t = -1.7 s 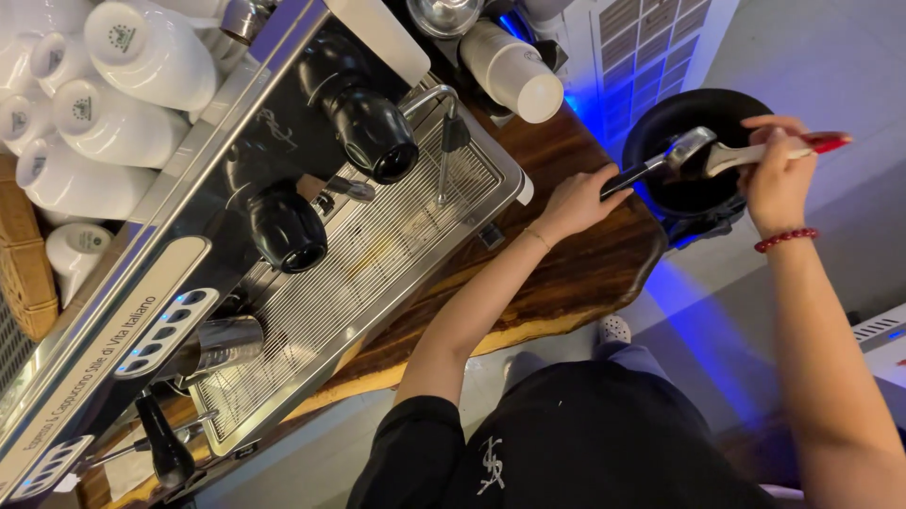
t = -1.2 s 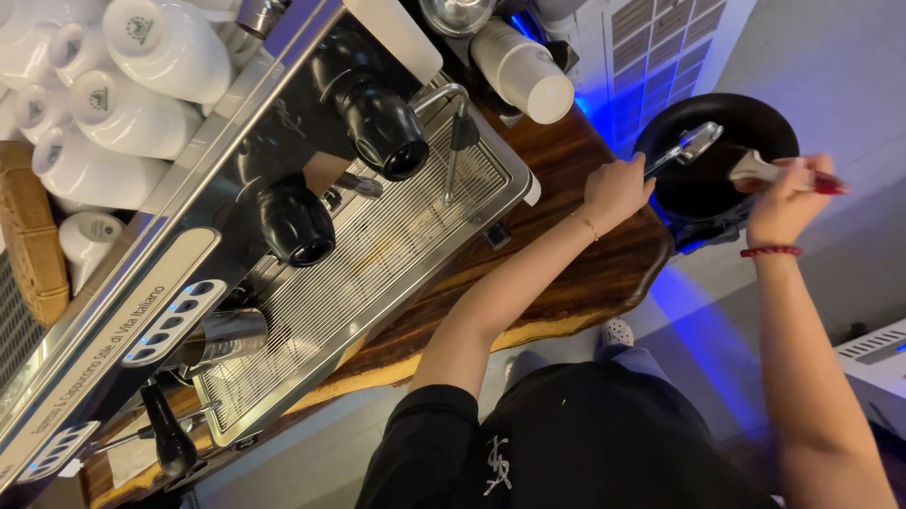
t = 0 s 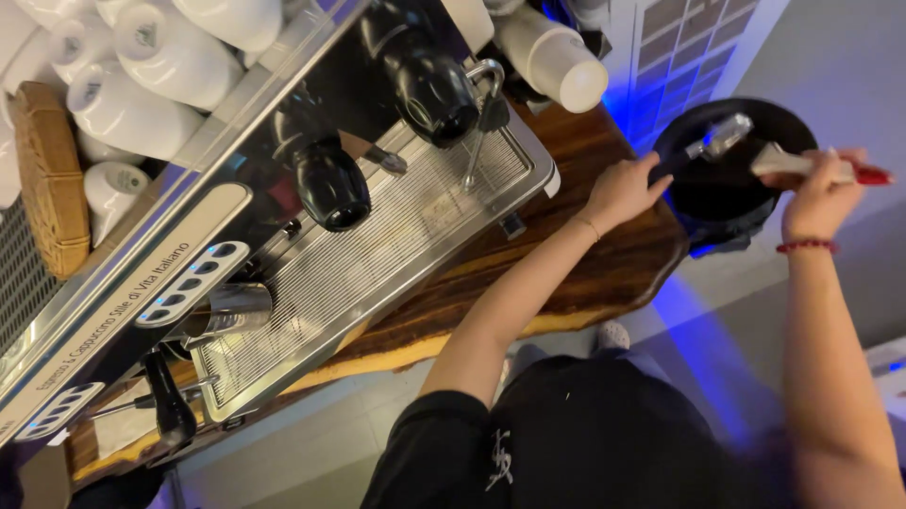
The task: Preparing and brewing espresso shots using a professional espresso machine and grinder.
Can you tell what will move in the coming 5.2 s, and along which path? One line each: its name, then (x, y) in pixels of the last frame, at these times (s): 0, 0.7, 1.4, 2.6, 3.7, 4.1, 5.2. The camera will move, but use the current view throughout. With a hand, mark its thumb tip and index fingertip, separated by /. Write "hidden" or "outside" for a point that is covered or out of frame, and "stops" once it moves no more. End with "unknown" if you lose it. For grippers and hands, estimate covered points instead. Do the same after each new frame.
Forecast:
steel portafilter with black handle: (701, 147) (704, 139) (710, 142) (568, 289) (249, 343) (226, 304) (228, 301)
cleaning brush with red-tipped handle: (800, 165) (775, 170) (784, 165) (636, 252) hidden hidden hidden
left hand: (671, 177)/(658, 161) (672, 176)/(660, 162) (678, 173)/(663, 155) (560, 327)/(563, 332) (276, 362)/(289, 358) (251, 319)/(267, 310) (262, 316)/(273, 316)
right hand: (839, 165)/(827, 167) (807, 170)/(800, 179) (802, 175)/(799, 179) (635, 281)/(627, 259) (269, 365)/(280, 365) (231, 330)/(240, 330) (218, 353)/(230, 335)

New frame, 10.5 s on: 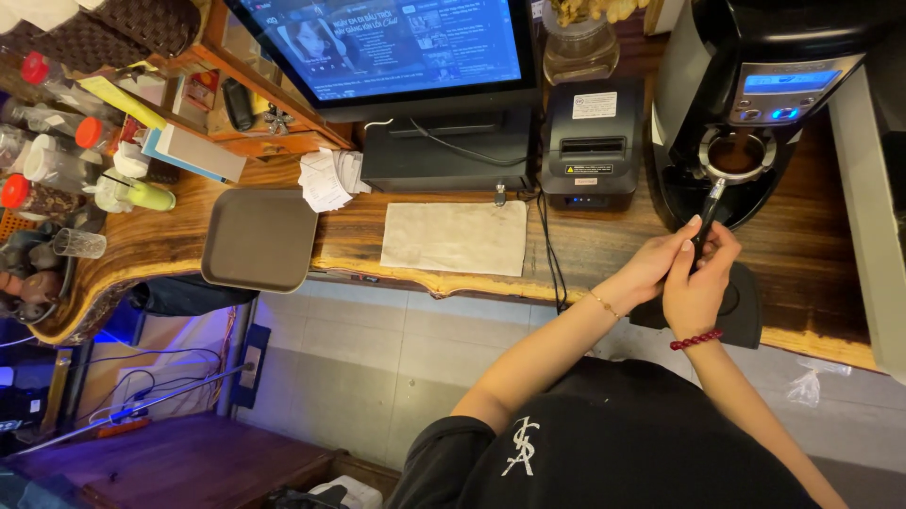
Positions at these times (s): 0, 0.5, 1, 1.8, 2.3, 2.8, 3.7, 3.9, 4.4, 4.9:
right hand: (685, 243)/(712, 226) (688, 245)/(714, 227) (687, 245)/(712, 228) (688, 246)/(713, 240) stops

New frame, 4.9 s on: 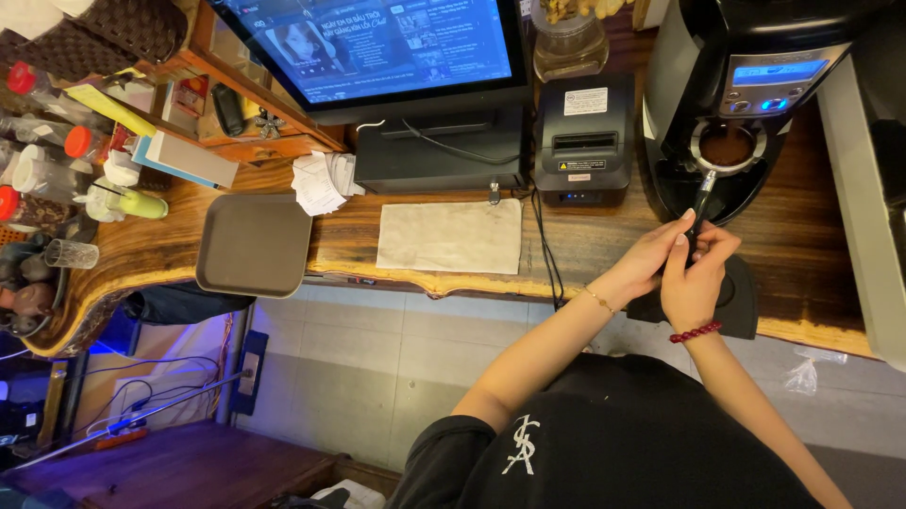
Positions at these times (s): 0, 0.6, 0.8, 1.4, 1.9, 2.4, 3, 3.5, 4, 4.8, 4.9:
steel portafilter with black handle: (709, 178) (702, 175) (705, 175) (696, 174) (696, 180) (688, 184) (635, 323) (651, 313) (658, 310) stops
metal coffee tamper: hidden hidden hidden (696, 276) (698, 262) (697, 263) (713, 242) (720, 239) (690, 289) (678, 294) (676, 293)
left hand: (687, 212)/(705, 230) (682, 212)/(705, 227) (684, 212)/(706, 228) (677, 208)/(696, 229) (680, 208)/(682, 242) (675, 216)/(672, 249) (620, 342)/(615, 359) (636, 332)/(630, 358) (644, 328)/(634, 359) (653, 335)/(643, 343) (651, 334)/(643, 343)
right hand: (679, 236)/(703, 234) (714, 249)/(679, 254) (712, 252)/(669, 258) (711, 249)/(700, 271) (708, 224)/(695, 254) (704, 227)/(693, 254) (726, 208)/(708, 234) (731, 203)/(722, 224) (688, 246)/(692, 282) (683, 262)/(692, 283) (685, 265)/(687, 287)

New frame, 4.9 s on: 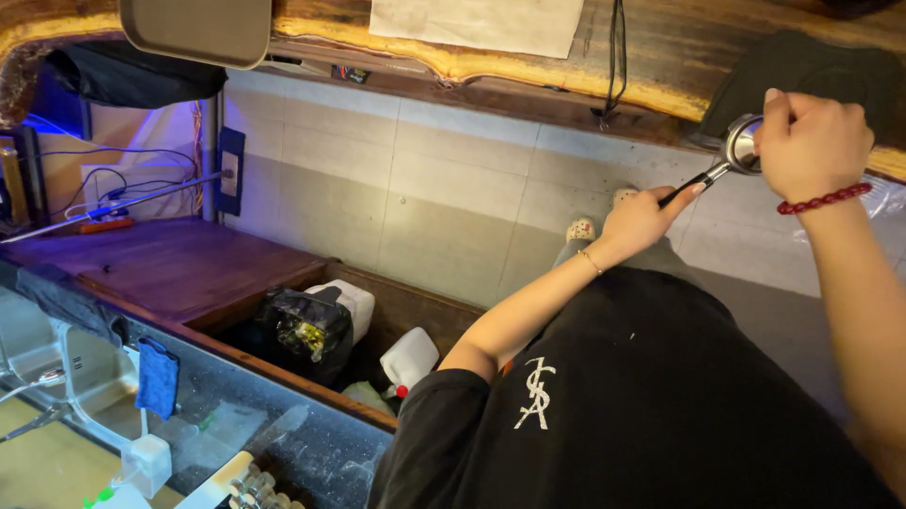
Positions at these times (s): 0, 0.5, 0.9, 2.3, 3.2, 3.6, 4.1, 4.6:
steel portafilter with black handle: (721, 168) (702, 175) (705, 186) (705, 188) (717, 187) stops
metal coffee tamper: (750, 144) (822, 118) (794, 101) (741, 232) (845, 158) (752, 166) (768, 167) (771, 164)
left hand: (698, 193)/(680, 205) (679, 197)/(663, 212) (682, 203)/(662, 222) (684, 207)/(665, 218) (692, 209)/(671, 220) stops
right hand: (780, 105)/(768, 138) (879, 106)/(844, 127) (818, 92)/(801, 133) (778, 177)/(768, 219) (892, 145)/(859, 173) (776, 131)/(757, 171) (775, 196)/(779, 164) (787, 163)/(829, 158)

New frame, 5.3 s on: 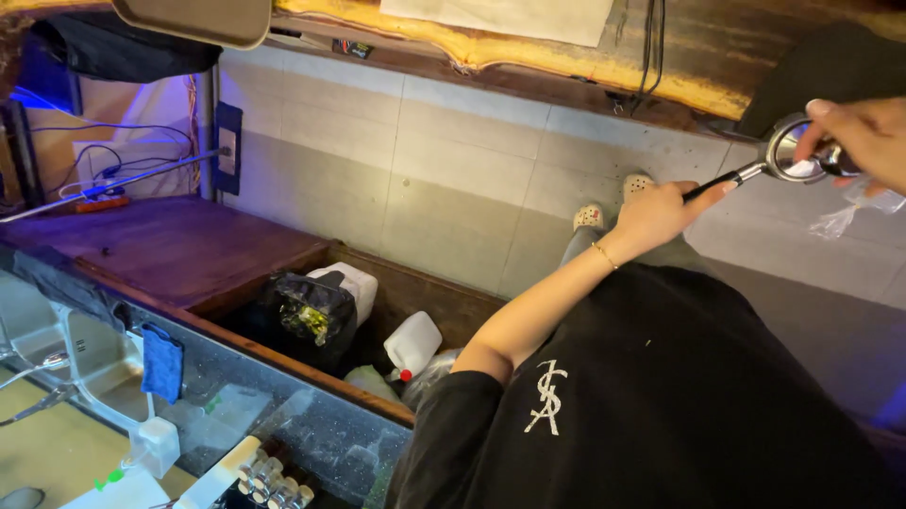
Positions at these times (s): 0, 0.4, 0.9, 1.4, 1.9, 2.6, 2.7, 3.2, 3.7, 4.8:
steel portafilter with black handle: (755, 168) (754, 178) (753, 168) (733, 165) (712, 178) (733, 185) (733, 185) (737, 183) stops
metal coffee tamper: (810, 150) (800, 165) (801, 152) (858, 74) (730, 168) (875, 179) (859, 183) (781, 225) (836, 89) (802, 162)
left hand: (729, 192)/(698, 206) (728, 202)/(691, 214) (728, 193)/(697, 199) (712, 183)/(680, 204) (703, 191)/(682, 196) (709, 201)/(675, 223) (710, 201)/(679, 219) (712, 200)/(680, 218) (708, 200)/(680, 213) (717, 197)/(679, 222)
right hand: (815, 108)/(805, 150) (811, 131)/(815, 187) (844, 100)/(811, 161) (890, 60)/(850, 101) (780, 135)/(752, 183) outside/(857, 207) outside/(859, 207) (837, 165)/(807, 221) (866, 59)/(833, 125) (811, 187)/(842, 154)

